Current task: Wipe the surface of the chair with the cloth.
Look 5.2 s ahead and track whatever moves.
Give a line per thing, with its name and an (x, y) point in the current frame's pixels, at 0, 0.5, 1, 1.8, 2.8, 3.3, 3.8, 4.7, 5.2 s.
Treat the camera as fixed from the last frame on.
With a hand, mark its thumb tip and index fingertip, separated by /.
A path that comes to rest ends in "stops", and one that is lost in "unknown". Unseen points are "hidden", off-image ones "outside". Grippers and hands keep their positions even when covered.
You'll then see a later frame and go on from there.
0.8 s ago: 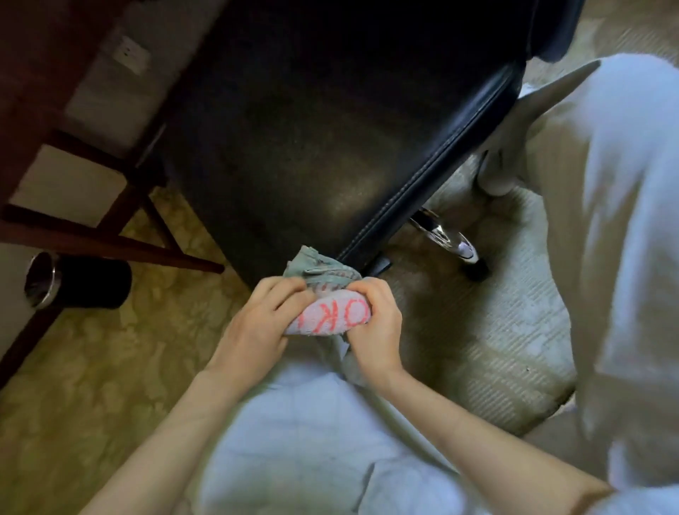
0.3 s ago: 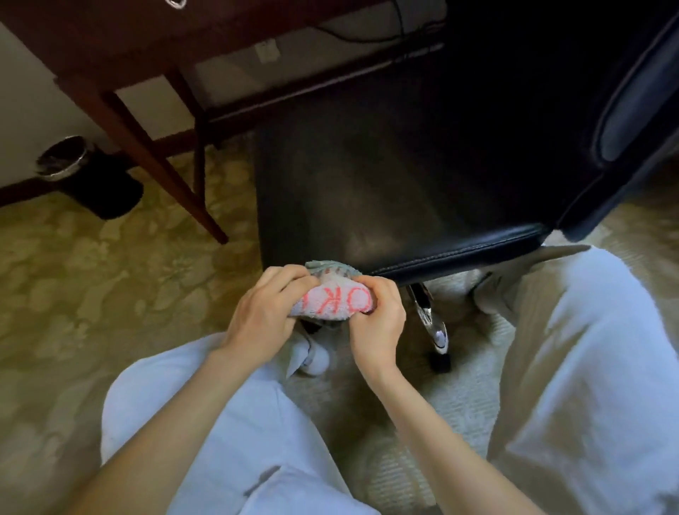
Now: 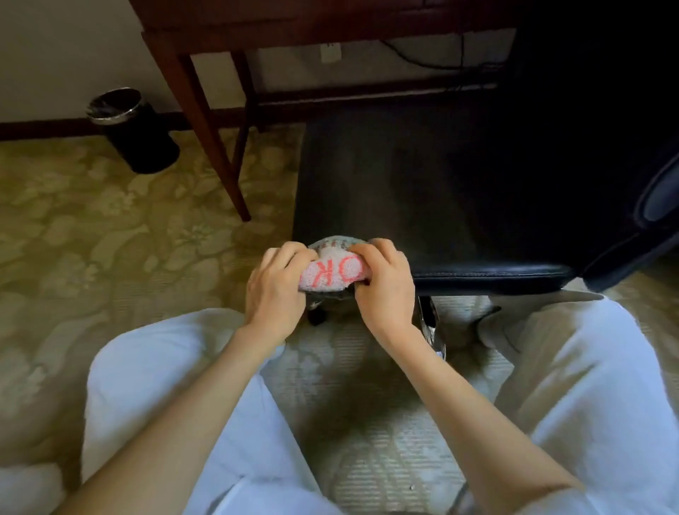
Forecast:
gray-green cloth with red OK lettering: (334, 269) (337, 295) (363, 303) (420, 289) (342, 299) (322, 303) (337, 303) (514, 280) (551, 214)
left hand: (292, 288)/(313, 260) (326, 319)/(316, 292) (342, 323)/(341, 301) (392, 315)/(401, 287) (340, 332)/(324, 299) (318, 324)/(307, 300) (336, 331)/(319, 304) (464, 312)/(480, 277) (474, 241)/(507, 174)
right hand: (354, 274)/(353, 247) (360, 308)/(350, 288) (385, 307)/(379, 293) (457, 306)/(437, 277) (365, 319)/(352, 297) (344, 314)/(325, 294) (359, 313)/(340, 293) (542, 297)/(527, 264) (600, 228)/(592, 167)

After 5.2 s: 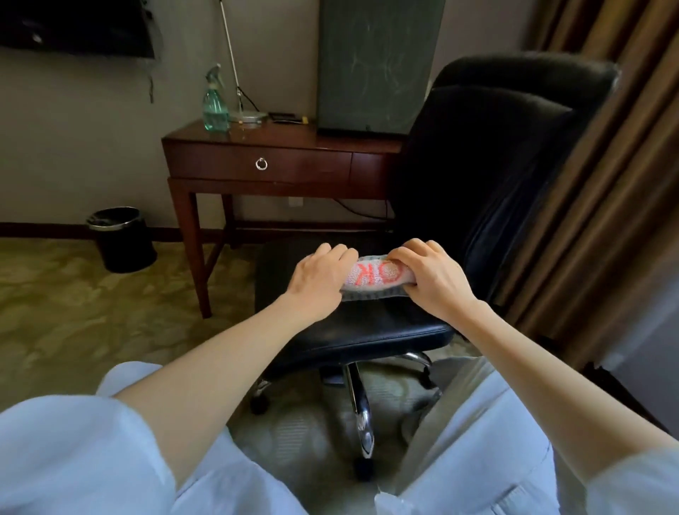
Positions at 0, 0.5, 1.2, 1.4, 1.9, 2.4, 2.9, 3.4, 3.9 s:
gray-green cloth with red OK lettering: (377, 276) (357, 259) (291, 209) (258, 159) (204, 5) outside (227, 55) (250, 103) (253, 131)
left hand: (344, 289)/(354, 257) (318, 267)/(332, 234) (262, 218)/(272, 188) (230, 162)/(242, 139) (172, 7)/outside (178, 3)/outside (210, 61)/(217, 47) (220, 107)/(234, 100) (235, 132)/(247, 129)
right hand: (400, 285)/(390, 256) (381, 266)/(372, 231) (309, 216)/(299, 191) (276, 170)/(266, 147) (224, 20)/outside (215, 12)/outside (238, 59)/(239, 45) (259, 109)/(260, 102) (264, 132)/(262, 130)

